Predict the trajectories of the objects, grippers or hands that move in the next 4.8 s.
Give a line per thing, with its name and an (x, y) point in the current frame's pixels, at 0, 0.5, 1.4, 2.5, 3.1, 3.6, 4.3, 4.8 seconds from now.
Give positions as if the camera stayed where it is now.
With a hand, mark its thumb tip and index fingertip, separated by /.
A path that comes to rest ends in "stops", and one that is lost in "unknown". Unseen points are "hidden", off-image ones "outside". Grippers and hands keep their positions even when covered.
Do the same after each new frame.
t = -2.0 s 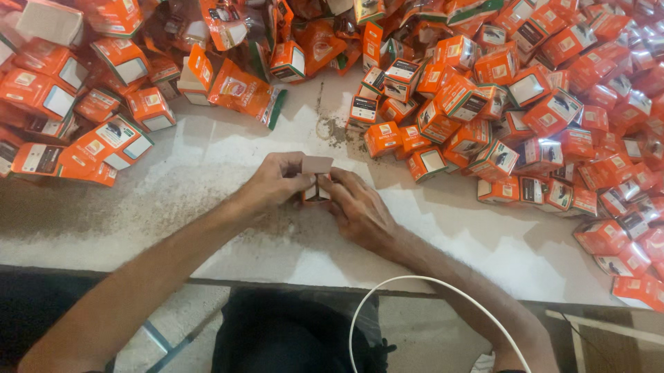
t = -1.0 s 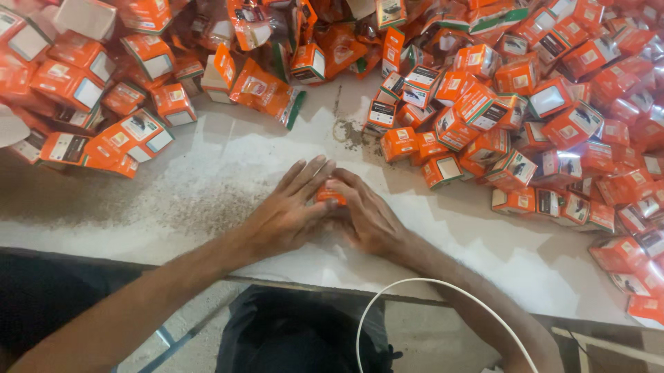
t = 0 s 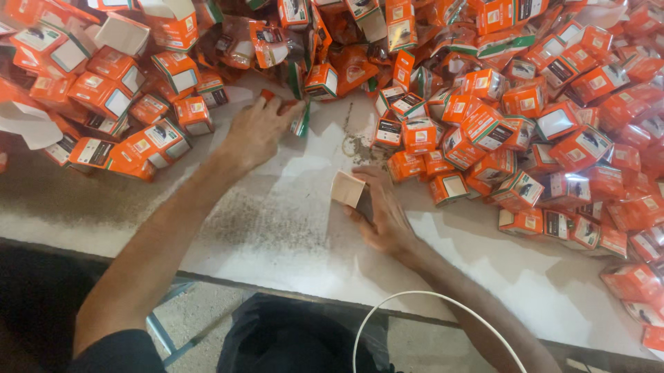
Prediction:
small orange carton: (352, 193) (362, 198) (346, 187) (348, 199) (348, 194) (427, 148) hidden hidden
orange and green plastic pouch: (288, 111) (326, 197) (340, 190) hidden hidden hidden hidden hidden
left hand: (276, 131)/(299, 99) (327, 215)/(322, 202) (346, 187)/(339, 164) (340, 215)/(350, 192) (337, 215)/(345, 205) (300, 216)/(298, 188) (296, 218)/(292, 192) (196, 72)/(186, 42)
right hand: (347, 209)/(358, 176) (350, 216)/(362, 182) (347, 215)/(359, 179) (355, 215)/(365, 189) (348, 214)/(364, 185) (424, 160)/(441, 137) (388, 230)/(378, 211) (388, 225)/(394, 194)

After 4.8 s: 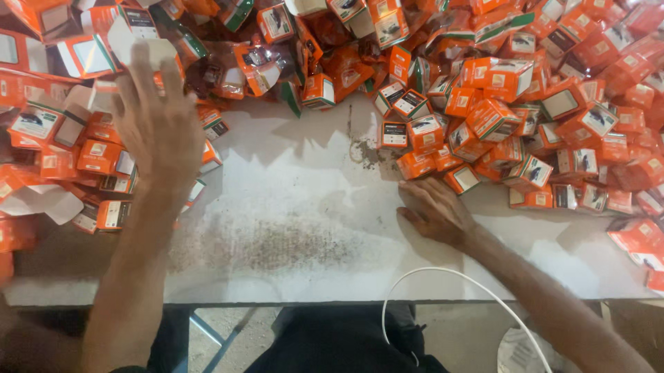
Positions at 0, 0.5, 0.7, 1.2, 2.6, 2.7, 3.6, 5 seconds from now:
small orange carton: (147, 52) (316, 132) (374, 189) (368, 179) (359, 194) (358, 194) (368, 198) hidden
orange and green plastic pouch: (350, 70) (350, 70) (350, 70) (362, 63) (361, 196) hidden hidden hidden
small orange carton: (326, 21) (326, 21) (326, 21) (326, 21) (326, 21) (326, 21) (326, 21) (367, 167)
left hand: (185, 103)/(168, 75) (321, 156)/(314, 155) (372, 206)/(374, 199) (363, 78)/(355, 54) (356, 182)/(356, 183) (358, 183)/(357, 184) (359, 213)/(363, 201) (359, 120)/(358, 120)
right hand: (401, 212)/(403, 184) (392, 221)/(402, 187) (368, 217)/(382, 171) (362, 193)/(377, 160) (357, 212)/(374, 178) (362, 213)/(365, 185) (364, 213)/(379, 187) (363, 193)/(393, 148)

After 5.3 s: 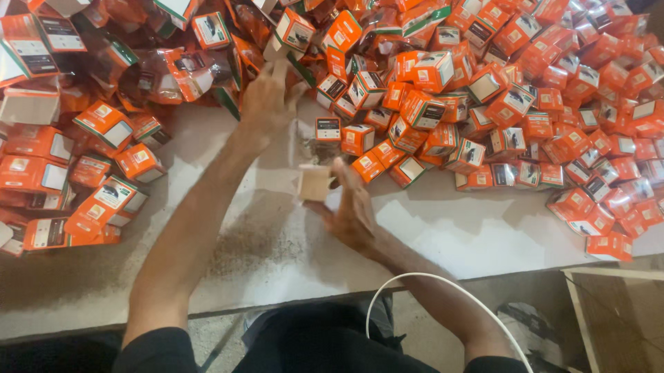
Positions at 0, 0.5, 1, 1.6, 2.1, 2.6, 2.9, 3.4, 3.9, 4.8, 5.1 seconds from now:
small orange carton: (316, 183) (306, 198) (322, 200) (308, 187) (302, 190) (304, 195) (313, 195) (304, 195) hidden hidden hidden
orange and green plastic pouch: hidden (254, 143) (309, 196) (302, 191) (300, 189) hidden hidden hidden hidden hidden hidden
left hand: (305, 87)/(289, 70) (271, 160)/(258, 133) (306, 213)/(311, 195) (299, 197)/(297, 182) (300, 188)/(297, 186) (298, 188)/(301, 183) (302, 212)/(306, 192) (295, 205)/(294, 191) unknown
right hand: (303, 204)/(335, 156) (308, 218)/(311, 185) (317, 213)/(315, 188) (316, 214)/(315, 181) (314, 213)/(309, 184) (316, 213)/(311, 194) (317, 213)/(327, 186) (320, 199)/(314, 191) (310, 205)/(322, 166) (301, 219)/(305, 184) (303, 216)/(306, 182)

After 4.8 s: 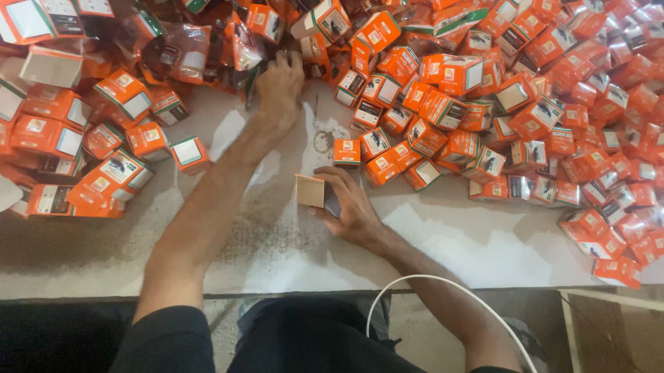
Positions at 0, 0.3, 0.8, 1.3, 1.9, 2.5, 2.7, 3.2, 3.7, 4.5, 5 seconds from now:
small orange carton: (313, 193) (313, 190) (321, 191) (311, 189) (310, 188) (316, 190) (316, 192) (410, 97) hidden hidden hidden
orange and green plastic pouch: hidden (265, 121) (312, 211) (314, 193) hidden hidden hidden hidden hidden hidden hidden
small orange carton: (323, 23) (323, 23) (323, 23) (323, 23) (323, 23) (323, 23) (323, 23) (323, 23) (360, 140) (247, 194) (264, 206)
orange and green plastic pouch: hidden (303, 81) (303, 81) (303, 81) (303, 81) (303, 81) (303, 81) (303, 81) (303, 81) (321, 130) (246, 111)
left hand: (295, 97)/(290, 56) (276, 148)/(274, 129) (303, 210)/(304, 195) (306, 186)/(300, 163) (295, 184)/(301, 179) (303, 207)/(309, 191) (306, 207)/(309, 197) (296, 124)/(293, 103) (335, 118)/(344, 109) (305, 140)/(306, 123) (253, 110)/(251, 106)
right hand: (310, 211)/(317, 177) (311, 209)/(318, 175) (317, 210)/(321, 180) (313, 211)/(322, 178) (320, 207)/(313, 182) (319, 207)/(325, 174) (319, 211)/(319, 178) (370, 151)/(412, 138) (342, 179)/(381, 143) (277, 234)/(263, 193) (262, 239)/(248, 200)

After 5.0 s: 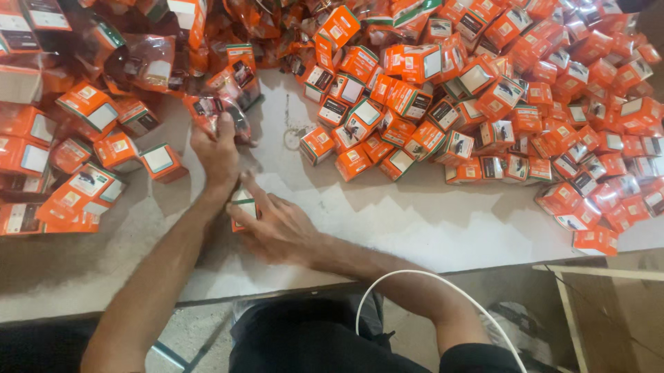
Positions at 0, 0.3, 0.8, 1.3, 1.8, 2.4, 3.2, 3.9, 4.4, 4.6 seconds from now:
small orange carton: (244, 208) (247, 198) (288, 192) (275, 189) (271, 183) (266, 186) (267, 187) (277, 190) (283, 194) (303, 146)
orange and green plastic pouch: (219, 116) (207, 137) (248, 208) (271, 201) (273, 184) (264, 188) hidden hidden hidden hidden
left hand: (225, 114)/(224, 111) (222, 137)/(210, 121) (259, 209)/(239, 202) (275, 238)/(269, 197) (273, 183)/(250, 164) (270, 204)/(258, 174) (263, 185)/(264, 185) (271, 201)/(268, 194) (272, 215)/(274, 204) (233, 195)/(226, 171)
right hand: (245, 241)/(227, 204) (260, 235)/(248, 210) (279, 209)/(282, 172) (282, 215)/(272, 171) (283, 206)/(276, 176) (285, 205)/(278, 164) (287, 205)/(269, 184) (287, 208)/(290, 169) (288, 203)/(273, 166) (300, 164)/(307, 141)

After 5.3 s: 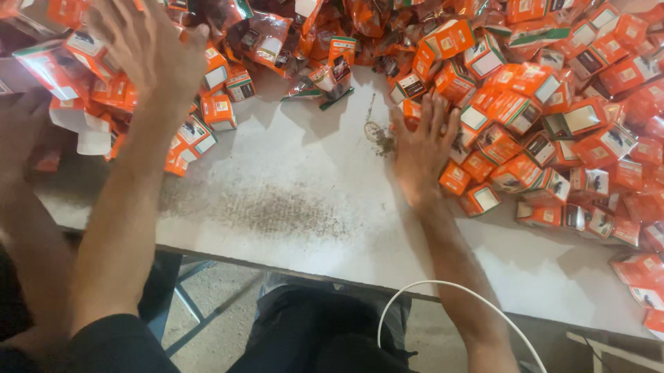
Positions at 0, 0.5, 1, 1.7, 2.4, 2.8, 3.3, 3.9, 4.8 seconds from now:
small orange carton: (284, 110) (357, 154) (358, 168) (364, 177) (355, 172) (359, 175) (360, 174) hidden hidden
orange and green plastic pouch: (332, 81) (332, 81) (345, 97) (361, 181) (354, 173) hidden hidden hidden hidden
orange and green plastic pouch: hidden hidden hidden (302, 92) (302, 92) (302, 92) (302, 92) (302, 92) (346, 168)
left hand: (201, 43)/(166, 6) (359, 145)/(351, 131) (337, 119)/(347, 85) (353, 187)/(355, 172) (345, 166)/(353, 162) (350, 182)/(365, 165) (356, 193)/(359, 176) (213, 144)/(199, 123) (347, 176)/(336, 156)
right hand: (395, 143)/(393, 110) (346, 180)/(366, 139) (347, 187)/(360, 158) (355, 203)/(367, 176) (356, 195)/(358, 168) (359, 188)/(373, 162) (359, 186)/(375, 151) (373, 158)/(410, 139) (355, 192)/(360, 167)

